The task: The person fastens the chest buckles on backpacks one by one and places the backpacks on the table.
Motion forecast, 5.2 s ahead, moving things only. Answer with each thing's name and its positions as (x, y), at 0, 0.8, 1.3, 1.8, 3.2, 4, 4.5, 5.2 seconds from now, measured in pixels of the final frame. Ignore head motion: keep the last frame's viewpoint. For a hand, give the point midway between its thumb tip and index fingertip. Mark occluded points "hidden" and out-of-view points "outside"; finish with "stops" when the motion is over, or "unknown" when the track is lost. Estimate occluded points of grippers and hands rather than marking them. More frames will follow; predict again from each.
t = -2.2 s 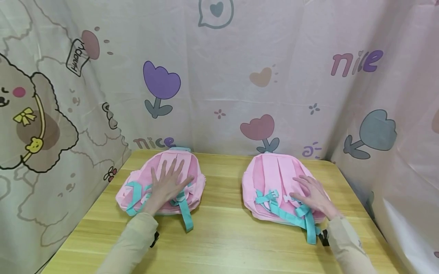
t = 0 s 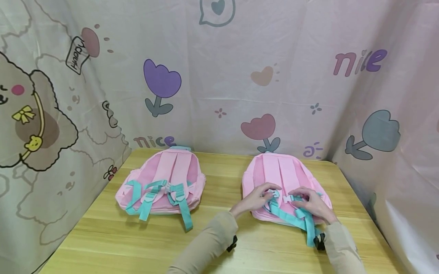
left hand: (275, 194) (277, 196) (277, 197) (278, 196) (279, 197) (275, 193) (257, 182) (228, 167)
right hand: (287, 200) (286, 200) (288, 198) (288, 199) (284, 201) (285, 196) (284, 185) (270, 174)

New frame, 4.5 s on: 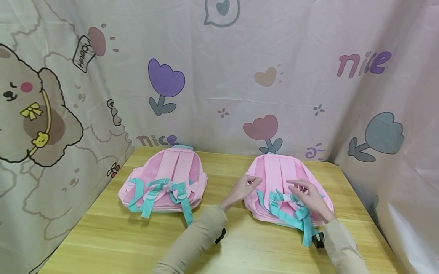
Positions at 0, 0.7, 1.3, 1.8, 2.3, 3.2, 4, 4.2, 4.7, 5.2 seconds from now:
left hand: (259, 182) (230, 167) (206, 162) (179, 165) (167, 169) (161, 177) (162, 178) (161, 176) stops
right hand: (286, 186) (272, 175) (249, 171) (223, 173) (196, 177) (173, 184) (168, 188) stops

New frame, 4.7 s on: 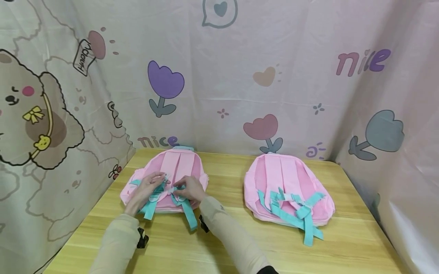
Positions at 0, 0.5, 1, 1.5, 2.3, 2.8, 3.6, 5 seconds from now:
left hand: (159, 176) (159, 177) (160, 179) (159, 179) (162, 182) (160, 181) (162, 185) (164, 189)

